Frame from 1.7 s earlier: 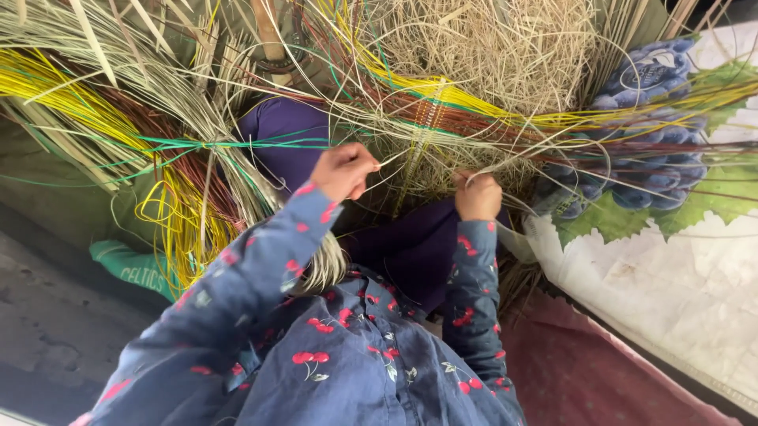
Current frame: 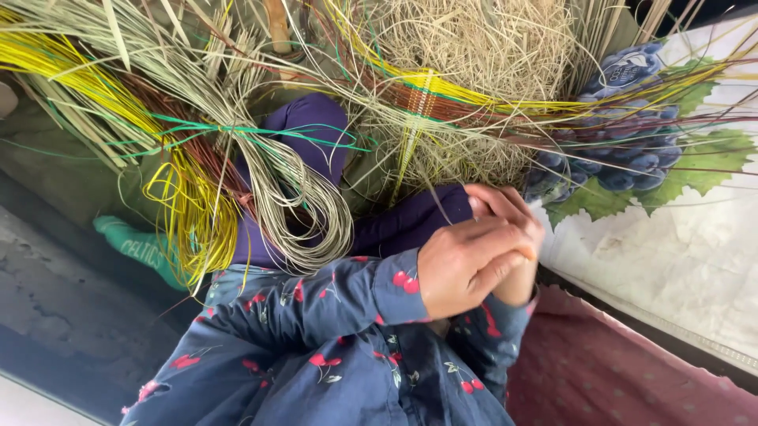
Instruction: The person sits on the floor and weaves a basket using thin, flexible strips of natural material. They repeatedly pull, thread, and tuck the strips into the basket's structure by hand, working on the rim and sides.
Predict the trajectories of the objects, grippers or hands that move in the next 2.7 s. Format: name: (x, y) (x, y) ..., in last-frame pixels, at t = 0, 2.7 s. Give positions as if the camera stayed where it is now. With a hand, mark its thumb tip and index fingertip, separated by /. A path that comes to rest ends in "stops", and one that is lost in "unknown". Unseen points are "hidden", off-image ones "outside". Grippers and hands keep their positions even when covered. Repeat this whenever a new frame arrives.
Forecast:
left hand: (526, 258)/(535, 255) (572, 145)/(591, 122)
right hand: (505, 404)/(482, 403) (417, 199)/(408, 201)

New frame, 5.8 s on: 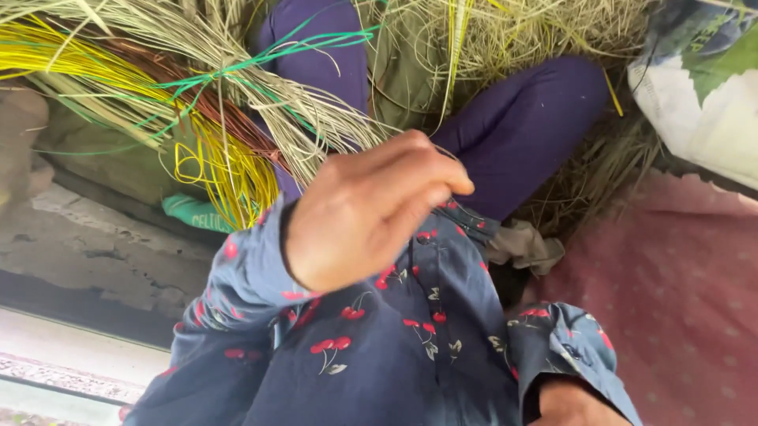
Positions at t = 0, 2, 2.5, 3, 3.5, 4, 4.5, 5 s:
long pale straw strip: hidden outside (472, 56) (449, 82) (441, 103) (468, 37) (446, 82) (450, 84)
left hand: (445, 184)/(462, 185) (596, 55)/(582, 69) outside (281, 1)/(270, 12) (298, 10)/(290, 21) (308, 15)/(302, 19) (336, 59)/(334, 57) (347, 65)/(345, 62)
right hand: outside (613, 90)/(626, 92) (628, 101)/(637, 99) (630, 100)/(648, 83) (607, 85)/(623, 64) (600, 94)/(618, 80) (566, 97)/(578, 81) (565, 96)/(585, 75)

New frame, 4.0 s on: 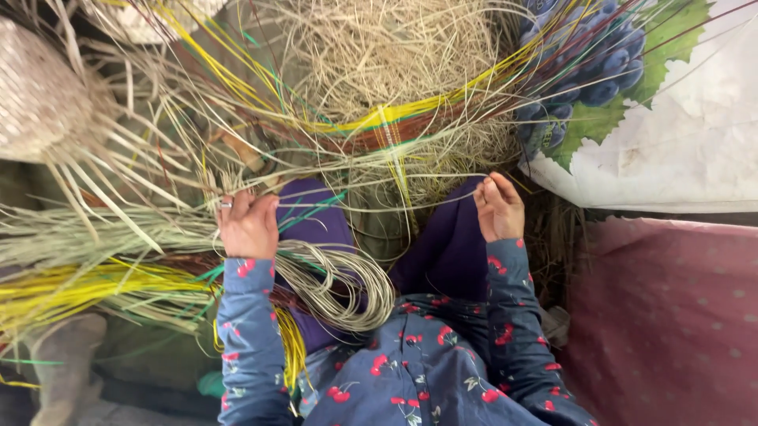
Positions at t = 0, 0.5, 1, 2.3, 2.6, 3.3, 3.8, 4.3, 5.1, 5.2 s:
multicolored woven basket panel: (388, 134) (388, 134) (388, 134) (388, 134) (388, 134) (388, 134) (388, 134) (388, 134) (377, 160) (376, 159)
long pale straw strip: (381, 180) (378, 209) (378, 209) (398, 191) (388, 195) (377, 149) (379, 192) (399, 184) (388, 183) (388, 182)
left hand: (276, 199)/(273, 202) (298, 217)/(297, 217) (304, 218)/(303, 217) (413, 189)/(408, 190) (396, 193)/(395, 195) (199, 177)/(196, 173) (414, 214)/(416, 216) (402, 225)/(405, 218) (377, 194)/(382, 186) (376, 197)/(380, 187)
right hand: (488, 185)/(494, 173) (467, 193)/(468, 182) (461, 193)/(467, 177) (431, 191)/(432, 182) (404, 205)/(406, 196) (541, 145)/(533, 128) (398, 200)/(394, 193) (414, 198)/(410, 195) (413, 190)/(406, 189) (413, 191)/(407, 191)

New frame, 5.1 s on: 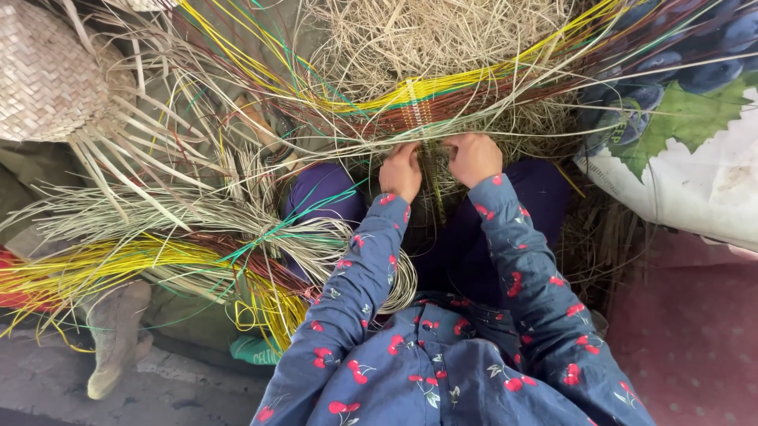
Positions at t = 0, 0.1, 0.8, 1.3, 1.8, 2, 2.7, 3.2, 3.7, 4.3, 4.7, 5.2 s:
multicolored woven basket panel: (416, 111) (415, 108) (409, 109) (403, 108) (406, 106) (407, 107) (404, 114) (403, 116) (401, 115) (396, 126) (363, 125) (363, 125)
long pale straw strip: (426, 141) (426, 140) (424, 139) (422, 139) (424, 139) (425, 140) (423, 152) (423, 152) (420, 154) (411, 159) hidden hidden
thin pale binding strand: hidden hidden (421, 178) (422, 193) (425, 199) (424, 199) (425, 197) (423, 191) (420, 189) (417, 187) (414, 185) (423, 234)
left hand: (413, 153)/(420, 144) (412, 157)/(417, 145) (414, 151)/(415, 149) (411, 148)/(415, 147) (415, 150)/(417, 147) (414, 151)/(417, 147) (415, 154)/(419, 153) (411, 153)/(413, 155) (410, 155)/(411, 150) (382, 180)/(377, 177) (237, 247)/(237, 248) (409, 344)/(414, 355)
right hand: (455, 150)/(447, 148) (455, 151)/(449, 150) (438, 145)/(438, 146) (439, 147)/(440, 149) (437, 148)/(440, 147) (439, 146)/(442, 146) (430, 150)/(430, 149) (429, 151)/(429, 151) (429, 152)/(430, 149) (443, 162)/(442, 160) (452, 178)/(452, 174) (399, 194)/(396, 178)

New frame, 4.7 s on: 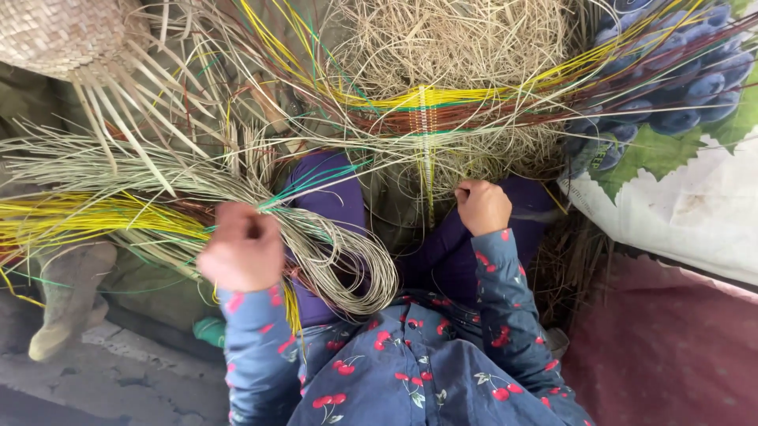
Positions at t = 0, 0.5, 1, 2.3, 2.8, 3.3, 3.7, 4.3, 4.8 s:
thin pale binding strand: (423, 195) (433, 239) (414, 276) (389, 304) (412, 250) hidden hidden hidden hidden
left hand: (260, 222)/(262, 222) (446, 323)/(449, 334) outside unknown
right hand: (460, 194)/(459, 190) (418, 197)/(418, 182) (437, 198)/(442, 174) (457, 333)/(446, 321) (483, 341)/(446, 334) (539, 245)/(553, 170) (388, 272)/(381, 267) (336, 256)/(336, 263) (343, 254)/(337, 254)

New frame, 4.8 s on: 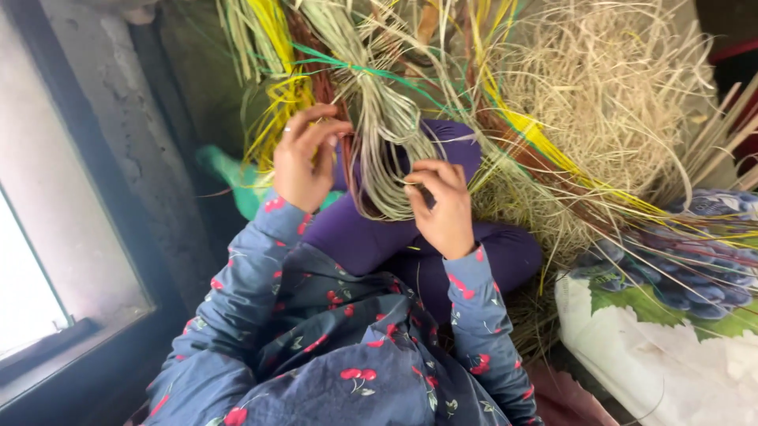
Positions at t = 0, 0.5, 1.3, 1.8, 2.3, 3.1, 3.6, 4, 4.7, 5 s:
long pale straw strip: (385, 195) (519, 281) (698, 192) (534, 167) (583, 197) (615, 242) (540, 160) (615, 217) (564, 242) (543, 237)
left hand: (330, 134)/(349, 125) (476, 260)/(482, 252) (568, 159)/(590, 154) (519, 133)/(531, 129) (592, 135)/(613, 124) (516, 174)/(529, 177) (543, 174)/(556, 186) (560, 238)/(548, 238) (505, 205)/(497, 221) (489, 189)/(490, 201)
right hand: (409, 186)/(408, 181) (559, 313)/(549, 311) (531, 283)/(535, 276) (534, 267)/(538, 262) (587, 289)/(572, 260) (568, 268)/(558, 254) (457, 252)/(450, 252) (504, 255)/(500, 246) (638, 295)/(636, 286) (603, 293)/(601, 280)

